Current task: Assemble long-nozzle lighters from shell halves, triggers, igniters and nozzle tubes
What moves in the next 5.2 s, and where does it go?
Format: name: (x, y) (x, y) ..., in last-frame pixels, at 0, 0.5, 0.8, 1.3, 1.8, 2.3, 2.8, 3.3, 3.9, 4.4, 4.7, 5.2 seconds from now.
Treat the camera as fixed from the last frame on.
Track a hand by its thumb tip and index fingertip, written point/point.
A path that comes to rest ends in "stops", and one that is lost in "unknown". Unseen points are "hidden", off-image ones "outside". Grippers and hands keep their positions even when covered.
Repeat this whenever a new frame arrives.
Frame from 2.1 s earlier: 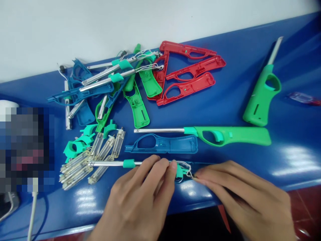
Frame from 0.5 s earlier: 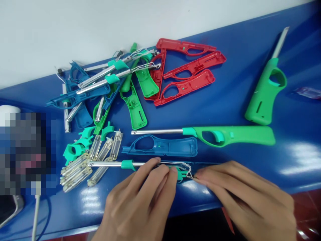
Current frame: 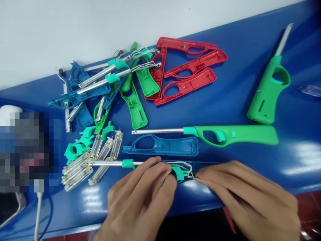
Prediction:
partly assembled blue lighter with metal nozzle and green trigger: (178, 171) (177, 171) (177, 170) (177, 170) (178, 170) (177, 171) (180, 170) (181, 169) (180, 171) (175, 173) (172, 175) (170, 176)
left hand: (159, 183)/(173, 179) (158, 181)/(173, 182) (158, 182)/(171, 181) (156, 169)/(171, 177) (157, 171)/(164, 188) (160, 168)/(170, 178) (157, 182)/(178, 169) (173, 180)/(180, 167) (174, 178)/(174, 169) (159, 186)/(163, 173) (164, 187)/(162, 170) (168, 184)/(163, 162)
right hand: (215, 177)/(201, 182) (220, 176)/(201, 181) (219, 177)/(199, 182) (219, 175)/(199, 181) (216, 175)/(200, 183) (212, 176)/(201, 181) (214, 176)/(201, 183) (213, 175)/(201, 181) (196, 184)/(187, 169) (190, 180)/(180, 169) (189, 181)/(183, 169) (181, 186)/(180, 172)

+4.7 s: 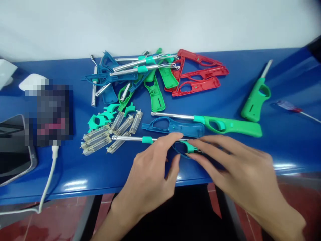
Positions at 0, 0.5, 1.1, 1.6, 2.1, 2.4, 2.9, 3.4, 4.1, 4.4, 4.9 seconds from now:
left hand: (176, 156)/(181, 135) (178, 156)/(182, 130) (180, 157)/(183, 137) (180, 156)/(185, 144) (180, 156)/(186, 142) (180, 156)/(184, 141) (178, 155)/(184, 151) (176, 156)/(184, 158) (174, 153)/(182, 158) (173, 153)/(181, 155) (174, 156)/(183, 154)
right hand: (197, 152)/(192, 143) (192, 152)/(190, 145) (195, 156)/(192, 144) (198, 155)/(191, 146) (192, 151)/(191, 146) (194, 148)/(190, 146) (192, 147)/(190, 143) (193, 149)/(189, 146) (193, 152)/(188, 147) (196, 157)/(187, 149) (196, 153)/(186, 144)

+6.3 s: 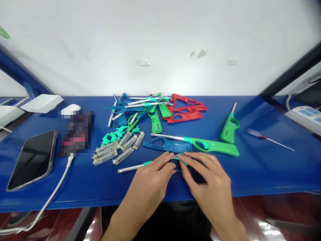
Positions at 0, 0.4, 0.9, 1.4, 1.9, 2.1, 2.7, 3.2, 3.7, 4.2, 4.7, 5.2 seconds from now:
partly assembled blue lighter with metal nozzle and green trigger: (177, 159) (177, 160) (180, 162) (180, 162) (181, 161) (181, 162) (184, 164) stops
empty blue lighter shell half: (170, 145) (170, 145) (171, 144) (173, 144) (174, 144) (175, 145) (175, 145) stops
left hand: (171, 169)/(178, 165) (173, 163)/(178, 157) (172, 160)/(180, 161) (173, 161)/(181, 160) (173, 161)/(181, 160) (174, 161)/(182, 161) (175, 160)/(183, 161) (176, 157)/(182, 161) (178, 159)/(181, 164) (179, 158)/(184, 163) (173, 158)/(183, 162) (175, 159)/(184, 162)
right hand: (185, 164)/(180, 158) (186, 163)/(181, 158) (186, 163)/(182, 160) (188, 164)/(182, 159) (190, 166)/(184, 159) (188, 166)/(183, 159) (205, 169)/(201, 163) (205, 170)/(199, 168) (204, 169)/(200, 169) (205, 169)/(199, 168) (204, 169)/(200, 168) (208, 178)/(185, 170)

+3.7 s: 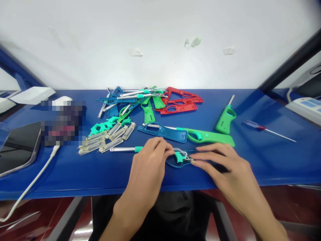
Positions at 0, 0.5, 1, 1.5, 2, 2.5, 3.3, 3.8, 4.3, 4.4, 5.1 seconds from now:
left hand: (168, 149)/(171, 154) (169, 148)/(174, 153) (163, 148)/(174, 152) (165, 149)/(175, 152) (170, 154)/(178, 155) (168, 156)/(176, 154) (169, 156)/(177, 153) (174, 157)/(177, 154) (176, 158)/(183, 158) (176, 159)/(183, 160) (173, 157)/(181, 156)
right hand: (196, 158)/(191, 159) (196, 159)/(191, 158) (196, 159)/(191, 158) (200, 169)/(175, 161) (184, 165)/(177, 161) (186, 164)/(179, 160) (191, 163)/(180, 159) (192, 162)/(181, 157) (189, 164)/(182, 162) stops

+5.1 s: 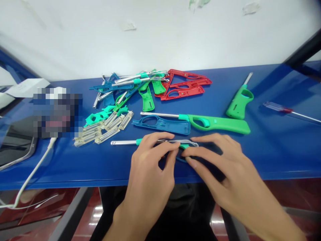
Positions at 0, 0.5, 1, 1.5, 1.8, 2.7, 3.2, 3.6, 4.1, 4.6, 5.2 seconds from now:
partly assembled blue lighter with metal nozzle and green trigger: (182, 146) (184, 149) (184, 148) (187, 152) (190, 152) (186, 150) (183, 151) stops
left hand: (174, 147)/(183, 146) (173, 147)/(184, 148) (173, 144)/(179, 148) (175, 147)/(180, 152) (176, 145)/(184, 149) (177, 156)/(185, 146) (167, 151)/(177, 139) (156, 145)/(163, 140) (146, 150)/(165, 144) (147, 147)/(165, 141) (148, 146)/(164, 142)
right hand: (194, 157)/(185, 154) (198, 153)/(185, 145) (196, 156)/(193, 137) (213, 159)/(208, 145) (213, 160)/(208, 145) (213, 160)/(208, 146) (214, 160)/(209, 145) (213, 160)/(209, 144) (213, 161)/(208, 145) (215, 163)/(207, 146) (215, 164)/(207, 145)

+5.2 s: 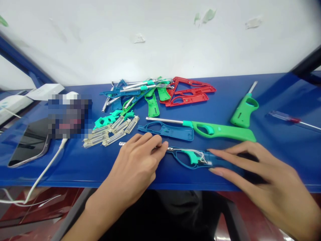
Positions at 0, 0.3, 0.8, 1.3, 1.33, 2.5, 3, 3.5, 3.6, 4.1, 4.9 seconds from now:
left hand: (153, 150)/(169, 146) (153, 147)/(170, 146) (149, 150)/(170, 146) (152, 149)/(169, 145) (154, 149)/(169, 145) (131, 144)/(138, 122) (92, 117)/(102, 116) (110, 111)/(116, 112) (107, 111)/(113, 111) (76, 102)/(81, 106) (80, 108)/(90, 115)
right hand: (219, 171)/(211, 152) (217, 170)/(210, 152) (217, 170)/(212, 152) (215, 168)/(210, 153) (215, 167)/(211, 153) (234, 155)/(237, 138) unknown

